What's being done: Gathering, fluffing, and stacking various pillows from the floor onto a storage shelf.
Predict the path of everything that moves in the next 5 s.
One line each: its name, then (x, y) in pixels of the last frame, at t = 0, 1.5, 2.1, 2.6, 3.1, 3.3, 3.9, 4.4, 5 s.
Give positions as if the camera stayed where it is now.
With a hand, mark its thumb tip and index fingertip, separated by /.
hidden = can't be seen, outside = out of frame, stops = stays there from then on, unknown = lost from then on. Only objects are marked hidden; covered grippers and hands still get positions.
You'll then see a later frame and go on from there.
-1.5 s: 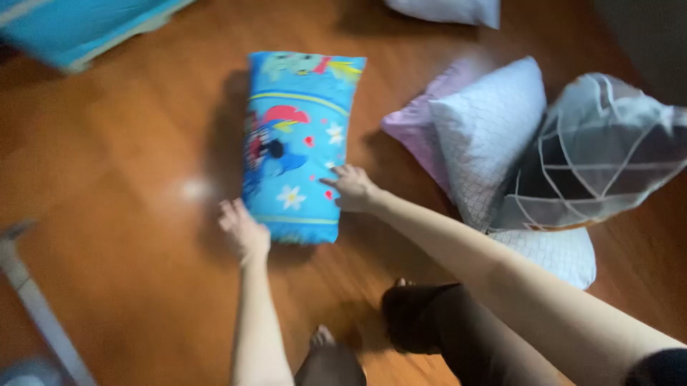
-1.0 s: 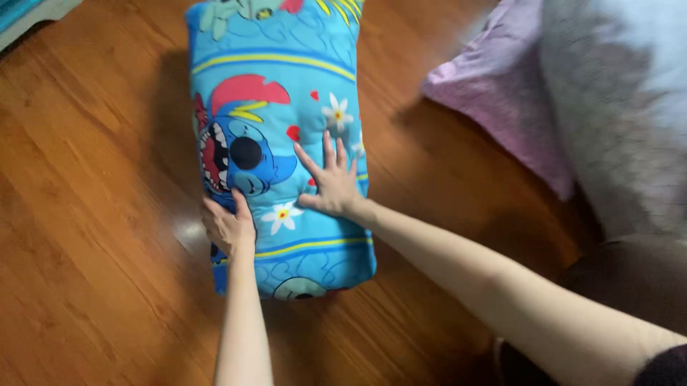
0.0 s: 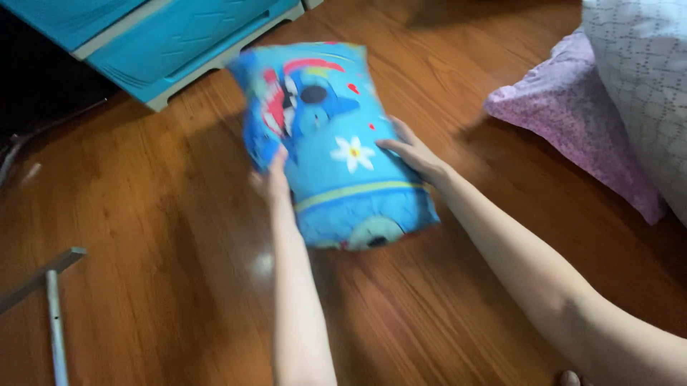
blue Stitch cartoon pillow: (331, 145) (353, 137) (363, 144) (357, 148) (356, 152) (356, 152) (363, 170) (366, 157) (375, 146)
left hand: (283, 149)/(275, 148) (374, 200)/(368, 184) (366, 187)/(362, 195) (363, 182)/(348, 191) (401, 164)/(404, 140) (393, 159)/(392, 165) (393, 170)/(383, 188) (354, 192)/(339, 201) (353, 186)/(323, 189)
right hand: (380, 144)/(389, 122) (371, 195)/(372, 188) (365, 186)/(348, 179) (368, 212)/(378, 193) (412, 193)/(410, 180) (407, 171)/(411, 166) (397, 166)/(398, 164) (402, 152)/(402, 151) (379, 194)/(372, 157)

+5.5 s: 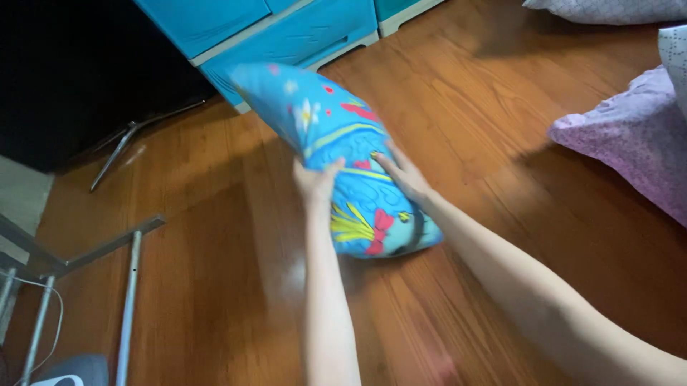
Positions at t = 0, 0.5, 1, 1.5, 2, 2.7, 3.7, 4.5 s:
blue Stitch cartoon pillow: (341, 159) (337, 180) (335, 176) (354, 206) (367, 191) (367, 191) (380, 176) (392, 196)
left hand: (342, 159)/(315, 146) (395, 222)/(375, 186) (341, 203)/(342, 198) (336, 197)/(319, 177) (309, 157)/(290, 140) (297, 214)/(274, 200) (310, 239)/(288, 237) (359, 191)/(341, 169)
right hand: (378, 158)/(388, 142) (400, 186)/(380, 218) (387, 182)/(388, 166) (357, 200)/(351, 168) (402, 109)/(399, 81) (393, 176)/(392, 142) (412, 186)/(414, 188) (358, 191)/(350, 167)

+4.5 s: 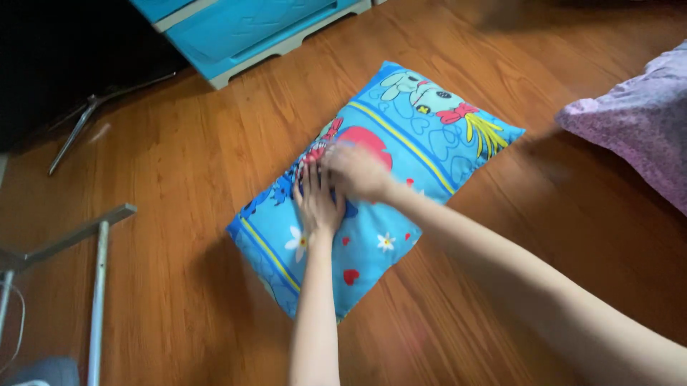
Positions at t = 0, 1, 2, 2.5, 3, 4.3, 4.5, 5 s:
blue Stitch cartoon pillow: (367, 191) (378, 220) (384, 170) (384, 165) (366, 163) (372, 147) (355, 124) outside
left hand: (335, 185)/(317, 162) (313, 207)/(321, 208) (324, 191)/(332, 202) (344, 204)/(347, 197) (342, 197)/(345, 193) (304, 177)/(313, 171) (274, 153)/(284, 149) (13, 42)/(69, 54)
right hand: (333, 185)/(326, 159) (401, 169)/(425, 144) (405, 203)/(417, 243) (393, 180)/(409, 203) (393, 179)/(400, 176) (397, 168)/(401, 171) (393, 150)/(394, 155) outside

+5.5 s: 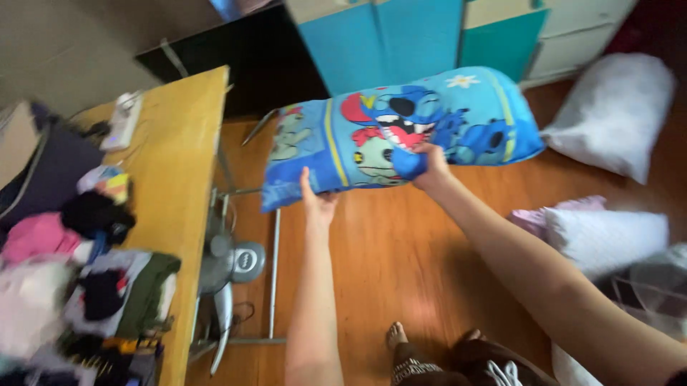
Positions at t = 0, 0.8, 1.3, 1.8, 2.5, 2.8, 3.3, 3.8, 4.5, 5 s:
blue Stitch cartoon pillow: (397, 134) (389, 117) (329, 119) (369, 109) (399, 112) (395, 116) stops
gray and orange geometric pillow: (655, 295) (655, 295) (655, 295) (655, 295) (655, 295) (655, 295) (655, 295) (655, 295) (580, 265) (562, 255)
left hand: (305, 172)/(320, 168) (287, 131)/(291, 159) (264, 117)/(257, 103) (315, 104)/(308, 87) (368, 93)/(371, 81) (380, 136)/(384, 127) (402, 156)/(408, 146) (442, 210)/(453, 199) (570, 264)/(562, 219) (543, 224)/(547, 217)
right hand: (415, 149)/(416, 145) (388, 130)/(392, 128) (335, 121)/(338, 119) (372, 110)/(372, 110) (413, 117)/(412, 119) (421, 150)/(423, 153) (449, 167)/(451, 166) (493, 242)/(500, 235) (556, 301)/(572, 283) (611, 281)/(608, 282)

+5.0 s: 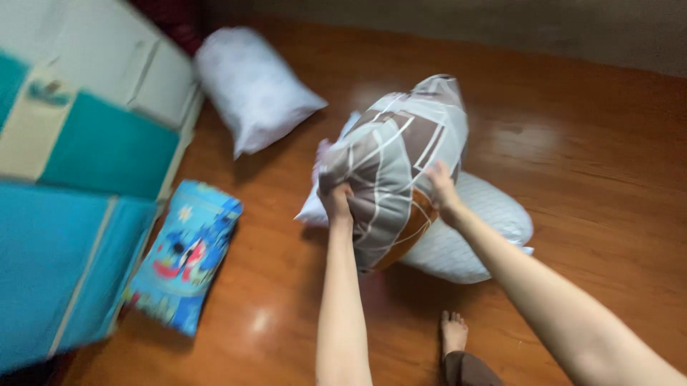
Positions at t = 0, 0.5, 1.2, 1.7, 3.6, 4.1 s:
gray and orange geometric pillow: (395, 172) (297, 184) (187, 325) (188, 329) (246, 319) (241, 306)
left hand: (348, 188)/(341, 179) (257, 278)/(263, 261) (212, 342)/(216, 338) (246, 322)/(250, 316) (278, 265)/(269, 258) (284, 273)/(279, 268)
right hand: (428, 166)/(434, 157) (332, 183)/(306, 186) (283, 268)/(280, 264) (290, 262)/(279, 260) (278, 271)/(275, 268) (296, 264)/(287, 264)

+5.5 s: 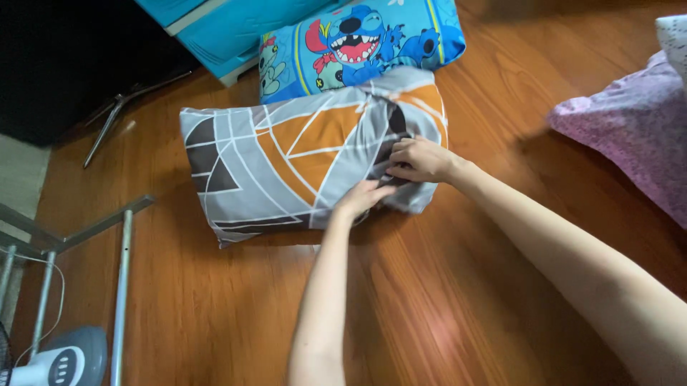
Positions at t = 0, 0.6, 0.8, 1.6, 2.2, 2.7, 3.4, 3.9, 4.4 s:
gray and orange geometric pillow: (313, 159) (319, 163) (318, 171) (312, 183) (303, 181) (314, 160) (309, 152) (306, 154) (294, 160)
left hand: (393, 191)/(388, 198) (396, 158)/(391, 131) (407, 165)/(404, 149) (389, 156)/(395, 142) (396, 151)/(395, 132) (377, 234)/(391, 210) (382, 186)/(388, 183) (378, 168)/(374, 176) (288, 114)/(294, 124)
right hand: (390, 174)/(389, 166) (400, 119)/(405, 118) (370, 160)/(361, 151) (402, 136)/(399, 141) (406, 143)/(395, 148) (391, 154)/(381, 130) (423, 191)/(416, 171) (443, 197)/(417, 164) (382, 170)/(378, 132)

